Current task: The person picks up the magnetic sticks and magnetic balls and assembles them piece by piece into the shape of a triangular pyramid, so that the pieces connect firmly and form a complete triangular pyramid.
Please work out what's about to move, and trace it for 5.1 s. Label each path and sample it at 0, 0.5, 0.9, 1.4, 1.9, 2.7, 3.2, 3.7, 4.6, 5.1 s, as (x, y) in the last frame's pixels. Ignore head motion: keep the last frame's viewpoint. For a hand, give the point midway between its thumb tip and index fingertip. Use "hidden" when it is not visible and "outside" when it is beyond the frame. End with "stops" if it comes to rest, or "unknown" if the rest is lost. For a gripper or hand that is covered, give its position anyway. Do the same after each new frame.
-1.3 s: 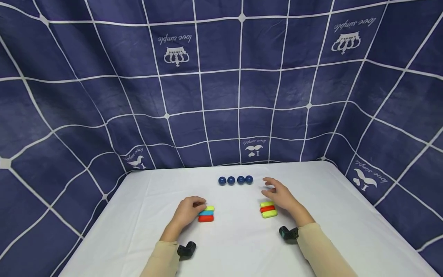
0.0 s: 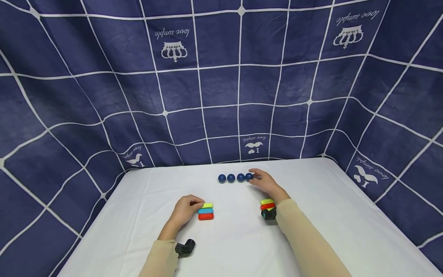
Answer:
yellow magnetic stick: (207, 205) (205, 203) (203, 201) (202, 199) (203, 199) (220, 194) (227, 194) (228, 198) stops
blue magnetic ball: (249, 177) (250, 179) (251, 183) (250, 190) (251, 194) (249, 196) (248, 196) (244, 197) (240, 199) (239, 197)
left hand: (200, 207) (198, 204) (196, 202) (195, 201) (195, 200) (214, 195) (221, 196) (223, 200) stops
right hand: (248, 177) (248, 179) (249, 183) (248, 190) (248, 194) (245, 197) (244, 198) (240, 200) (237, 201) (236, 199)

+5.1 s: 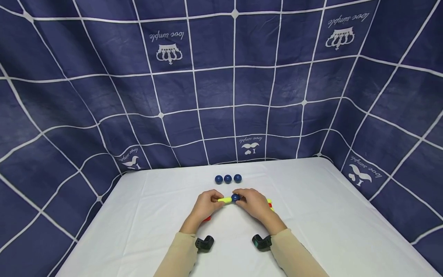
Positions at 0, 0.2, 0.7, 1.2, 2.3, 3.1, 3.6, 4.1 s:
yellow magnetic stick: hidden hidden hidden (262, 202) (262, 202) (259, 195) (254, 194) (247, 195)
right hand: (232, 200) (232, 200) (243, 197) (256, 199) (261, 203) (257, 197) (252, 197) (245, 196)

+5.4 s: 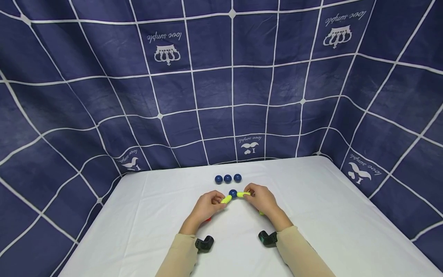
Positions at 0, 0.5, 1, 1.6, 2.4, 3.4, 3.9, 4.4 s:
yellow magnetic stick: (226, 199) (228, 202) (229, 207) (227, 211) (227, 213) (230, 211) stops
blue magnetic ball: (233, 194) (232, 195) (232, 197) (228, 199) (226, 201) stops
yellow magnetic stick: (243, 195) (243, 195) (242, 195) (238, 198) (236, 199) stops
right hand: (243, 197) (242, 196) (241, 197) (238, 198) (236, 199) (236, 199) (237, 196) (240, 186)

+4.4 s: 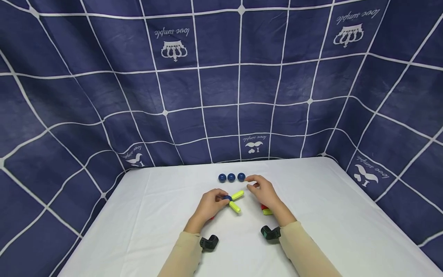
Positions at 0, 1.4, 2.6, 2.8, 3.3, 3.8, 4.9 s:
blue magnetic ball: (242, 177) (241, 177) (243, 181) (244, 184) stops
right hand: (244, 185) (238, 177) (240, 183) (241, 185) stops

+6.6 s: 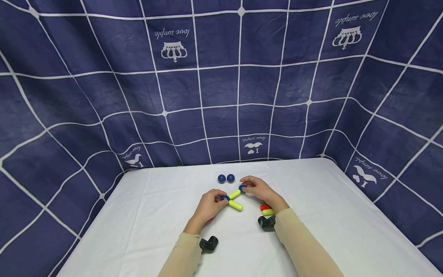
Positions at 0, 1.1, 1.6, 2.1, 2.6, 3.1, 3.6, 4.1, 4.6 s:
blue magnetic ball: (230, 178) (230, 178) (231, 178) (231, 180) (233, 178) (236, 177) (243, 183) (248, 193) (247, 201)
right hand: (239, 187) (230, 178) (229, 178) (230, 180) (231, 178) (234, 176) (242, 183) (246, 194) (245, 203)

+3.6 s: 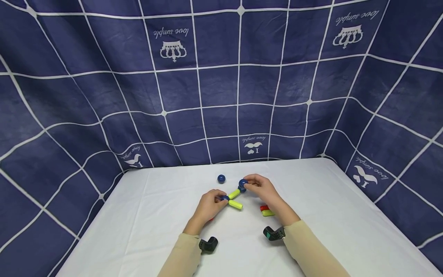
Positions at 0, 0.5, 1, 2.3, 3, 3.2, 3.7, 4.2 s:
blue magnetic ball: (243, 183) (247, 193) (247, 202) stops
right hand: (242, 184) (246, 195) (245, 203) (247, 206) (247, 204) (247, 202) (254, 198) (263, 207)

